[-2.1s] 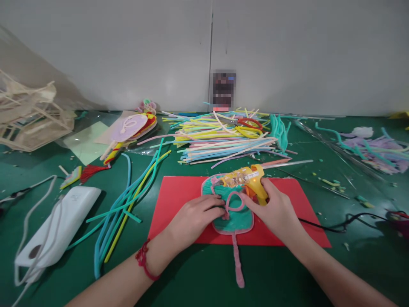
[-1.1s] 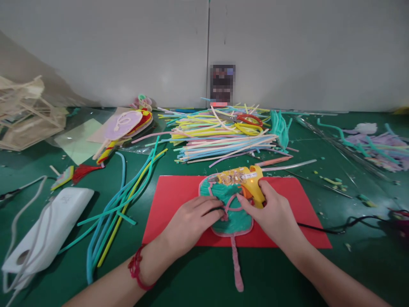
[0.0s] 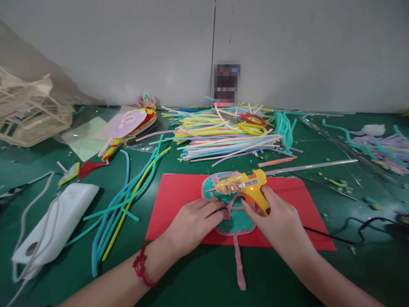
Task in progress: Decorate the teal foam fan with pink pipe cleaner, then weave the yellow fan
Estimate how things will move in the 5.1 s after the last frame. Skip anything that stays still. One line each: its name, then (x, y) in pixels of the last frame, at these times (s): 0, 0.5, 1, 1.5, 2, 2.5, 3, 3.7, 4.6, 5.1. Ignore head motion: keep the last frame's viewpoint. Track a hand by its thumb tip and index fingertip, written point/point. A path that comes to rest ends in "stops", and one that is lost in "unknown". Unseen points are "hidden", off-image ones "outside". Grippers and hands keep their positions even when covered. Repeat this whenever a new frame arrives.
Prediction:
yellow hot glue gun: (249, 185) (255, 182) (252, 182) (253, 183) (252, 182) (252, 184) (253, 185) (253, 185) (252, 184) (265, 175)
right hand: (245, 199)/(253, 191) (252, 197)/(260, 186) (251, 196)/(256, 187) (252, 197)/(257, 190) (251, 195)/(257, 187) (253, 197)/(257, 188) (255, 201)/(259, 188) (255, 199)/(257, 187) (255, 197)/(257, 186) (251, 189)/(268, 187)

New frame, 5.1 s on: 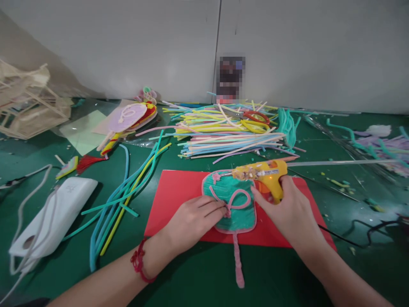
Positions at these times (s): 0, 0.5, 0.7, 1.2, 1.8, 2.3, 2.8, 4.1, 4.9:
yellow hot glue gun: (267, 173) (345, 156) (323, 168) (317, 174) stops
looped pink pipe cleaner: (232, 202) (232, 202) (231, 204) (231, 204) (230, 200) (229, 200) (228, 201) (224, 199) (225, 199)
right hand: (253, 187)/(269, 185) (321, 165)/(345, 178) (314, 171)/(325, 184) (246, 205)/(235, 200) (234, 201)/(230, 202) (233, 201)/(229, 202) (227, 190)/(223, 196) (222, 192)/(214, 194) (225, 190)/(214, 190)

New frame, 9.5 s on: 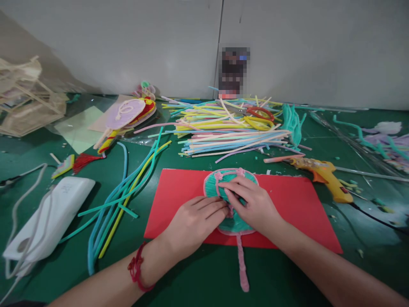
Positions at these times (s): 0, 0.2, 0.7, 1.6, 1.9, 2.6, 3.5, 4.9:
right hand: (228, 189)/(218, 186) (227, 190)/(216, 187) (226, 191)/(218, 187) (228, 189)/(219, 185) (226, 192)/(216, 188) (227, 191)/(217, 189) (229, 191)/(218, 189) (228, 195)/(219, 195)

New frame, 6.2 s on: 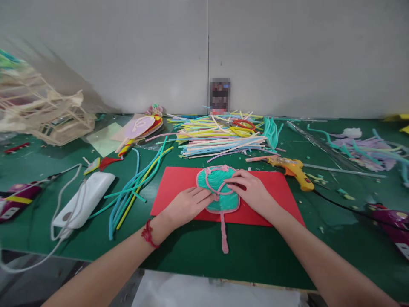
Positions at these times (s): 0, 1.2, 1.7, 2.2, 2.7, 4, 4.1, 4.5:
left hand: (210, 202)/(216, 198) (211, 202)/(215, 197) (205, 199)/(214, 195) (206, 199)/(214, 195) (208, 200)/(215, 194) (208, 211)/(218, 199) (206, 207)/(217, 197) (214, 199)/(217, 197)
right hand: (229, 184)/(224, 184) (229, 185)/(223, 183) (230, 184)/(225, 179) (230, 182)/(225, 176) (233, 179)/(226, 176) (216, 190)/(221, 180) (217, 190)/(221, 180) (227, 183)/(219, 179)

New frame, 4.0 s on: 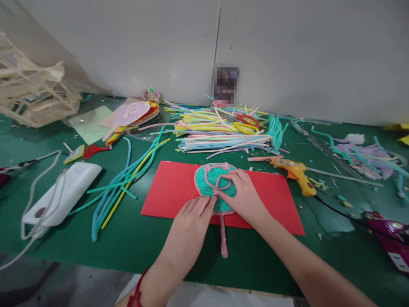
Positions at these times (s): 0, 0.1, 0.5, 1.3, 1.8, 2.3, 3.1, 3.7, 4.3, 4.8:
looped pink pipe cleaner: (219, 184) (219, 184) (218, 184) (218, 182) (217, 181) (216, 180) (220, 180) (218, 176) (220, 175) (221, 183)
left hand: (205, 213)/(217, 200) (204, 209)/(216, 198) (213, 201)/(216, 198) (214, 202)/(219, 196) (219, 205)/(223, 200) (221, 204)/(223, 199) (211, 199)/(221, 197) (201, 176)/(203, 166) (203, 178)/(211, 171) (206, 172)/(213, 167)
right hand: (215, 190)/(220, 179) (216, 190)/(220, 179) (227, 183)/(219, 178) (229, 180)/(227, 171) (228, 178)/(220, 175) (228, 178)/(220, 175) (228, 202)/(222, 195) (228, 200)/(223, 196) (241, 191)/(231, 187) (233, 191)/(227, 185)

